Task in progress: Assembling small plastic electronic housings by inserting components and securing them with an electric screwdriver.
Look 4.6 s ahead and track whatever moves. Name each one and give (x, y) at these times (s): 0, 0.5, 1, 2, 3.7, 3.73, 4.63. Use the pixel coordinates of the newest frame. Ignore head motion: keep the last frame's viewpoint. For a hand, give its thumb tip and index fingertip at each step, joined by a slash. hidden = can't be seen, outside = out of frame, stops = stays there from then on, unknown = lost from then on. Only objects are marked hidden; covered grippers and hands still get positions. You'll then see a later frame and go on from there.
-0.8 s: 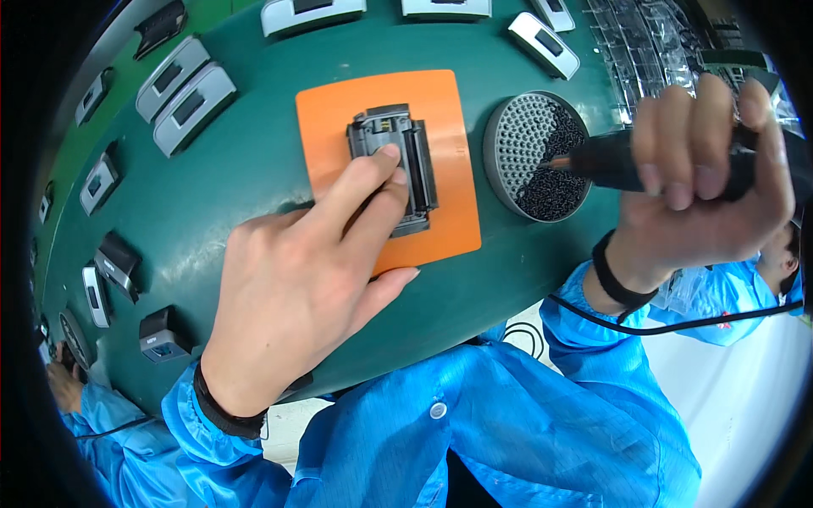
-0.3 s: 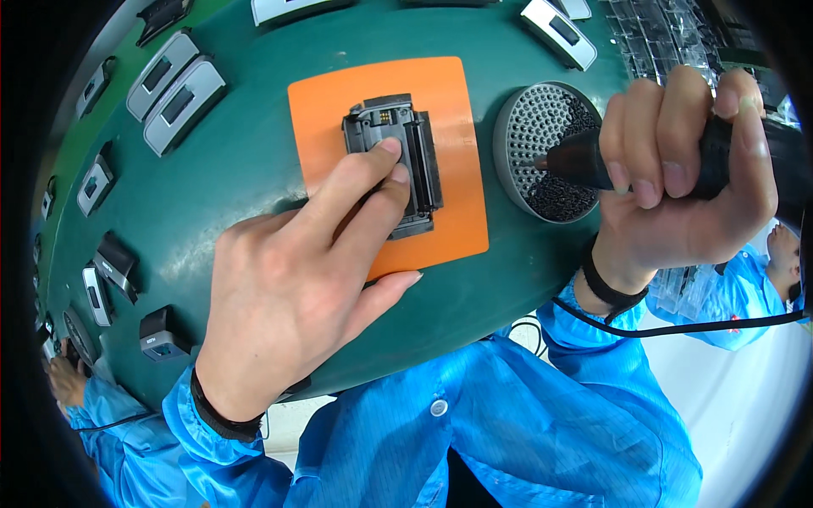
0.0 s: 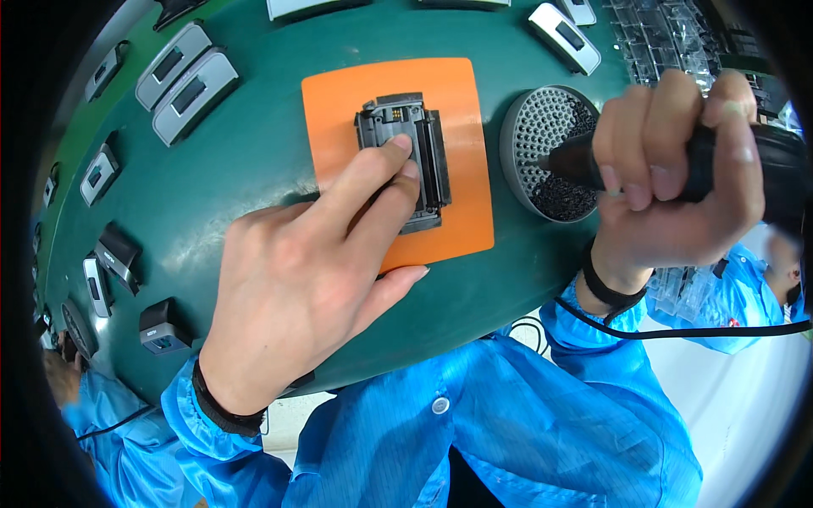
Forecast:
black electric screwdriver: (680, 165) (619, 70) (538, 53) (543, 61) (729, 111) (724, 111) (708, 94)
left hand: (395, 277)/(391, 194) (400, 268)/(401, 191) (400, 268)/(401, 191) (402, 247)/(402, 195) (393, 275)/(394, 191) stops

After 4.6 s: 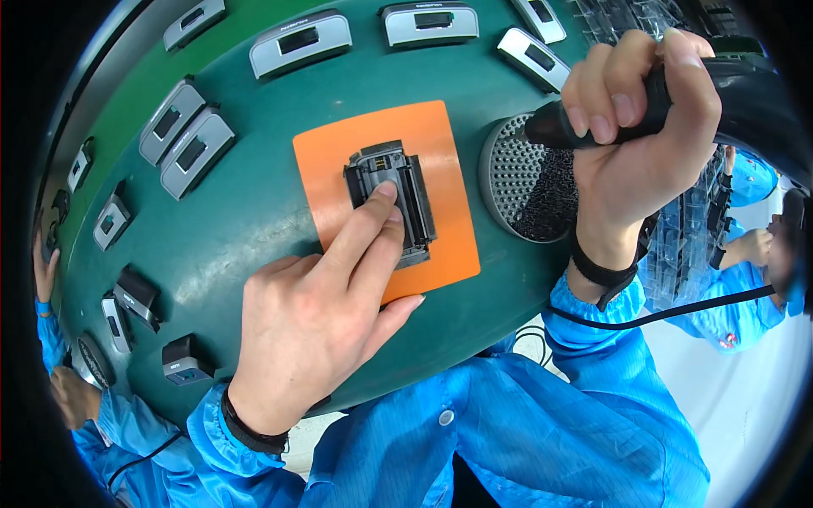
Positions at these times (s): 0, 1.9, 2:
black electric screwdriver: (661, 104) (487, 245) (485, 246)
left hand: (388, 307)/(380, 232) (396, 286)/(375, 213) (395, 285)/(376, 212)
right hand: (698, 71)/(658, 50) (661, 154)/(434, 165) (659, 150)/(427, 160)

